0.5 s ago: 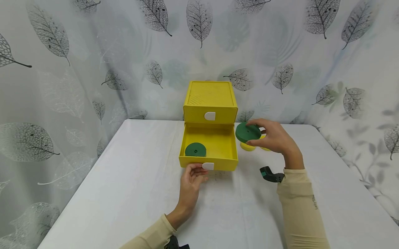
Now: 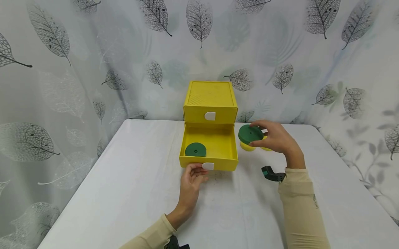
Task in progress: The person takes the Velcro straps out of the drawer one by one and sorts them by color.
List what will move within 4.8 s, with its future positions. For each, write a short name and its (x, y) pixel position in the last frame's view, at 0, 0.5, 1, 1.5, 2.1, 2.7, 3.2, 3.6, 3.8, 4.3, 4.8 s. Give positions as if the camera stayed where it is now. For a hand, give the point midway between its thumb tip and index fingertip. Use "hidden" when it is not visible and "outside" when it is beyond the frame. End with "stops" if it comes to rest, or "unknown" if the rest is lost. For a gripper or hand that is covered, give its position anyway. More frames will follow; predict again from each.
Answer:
green Velcro strap roll: (251, 134) (252, 138) (252, 140) (252, 142) (252, 145) (252, 150) (252, 152) (252, 154) (252, 155) stops
right hand: (252, 136) (253, 138) (253, 141) (253, 142) (253, 145) (253, 148) (253, 152) (254, 154) (254, 155) (256, 156) (255, 158)

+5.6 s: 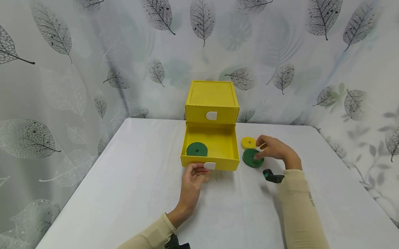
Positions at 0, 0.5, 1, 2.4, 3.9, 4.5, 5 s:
right hand: (257, 151) (254, 142) (250, 137) (230, 137) (206, 147) (201, 150) (201, 151)

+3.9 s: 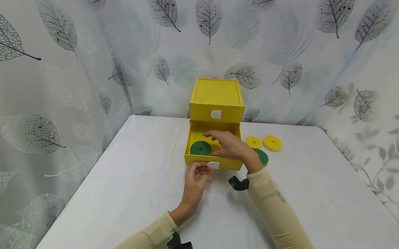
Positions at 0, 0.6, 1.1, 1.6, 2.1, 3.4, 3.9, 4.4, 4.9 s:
green Velcro strap roll: (201, 149) (201, 149) (203, 149) (206, 146) (210, 141) (213, 138) (217, 136) (222, 134) (227, 132)
right hand: (209, 146) (205, 149) (205, 150) (208, 147) (210, 143) (214, 139) (219, 137) (224, 135) (229, 133)

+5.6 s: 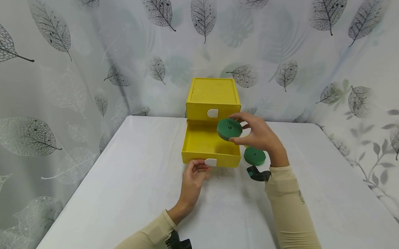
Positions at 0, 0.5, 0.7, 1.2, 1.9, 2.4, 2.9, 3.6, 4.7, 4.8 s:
green Velcro strap roll: (229, 129) (233, 129) (236, 128) (243, 128) (252, 127) (256, 128) (260, 129) (266, 132) (272, 137) (272, 138)
right hand: (232, 130) (235, 130) (238, 129) (244, 128) (253, 128) (257, 127) (261, 128) (267, 130) (273, 135) (274, 136)

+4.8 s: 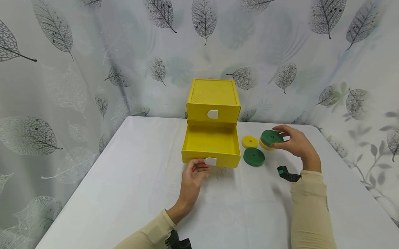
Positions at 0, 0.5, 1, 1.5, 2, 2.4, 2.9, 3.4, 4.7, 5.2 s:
green Velcro strap roll: (272, 139) (274, 143) (275, 146) (276, 149) (276, 152) (275, 155) stops
yellow drawer with white tab: (211, 146) (211, 146) (211, 146) (211, 146) (211, 146) (211, 146) (211, 146) (211, 146) (212, 137) (212, 134)
left hand: (208, 167) (208, 167) (208, 167) (209, 167) (208, 167) (208, 167) (208, 167) (208, 167) (208, 149) (209, 143)
right hand: (273, 137) (275, 140) (277, 144) (277, 148) (277, 150) (277, 151) (278, 153) (278, 153) (277, 129) (273, 126)

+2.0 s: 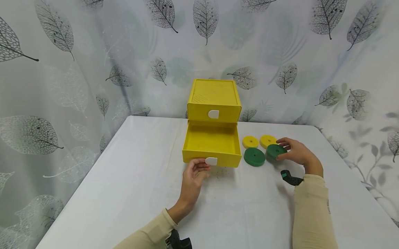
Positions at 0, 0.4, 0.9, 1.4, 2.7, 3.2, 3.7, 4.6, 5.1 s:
yellow drawer with white tab: (212, 146) (212, 146) (212, 146) (212, 146) (213, 137) (213, 134) (213, 130) stops
left hand: (209, 166) (209, 166) (209, 167) (209, 167) (209, 148) (210, 142) (210, 136) stops
right hand: (277, 150) (277, 151) (278, 153) (279, 153) (277, 129) (274, 126) (266, 123) (259, 121) (255, 122)

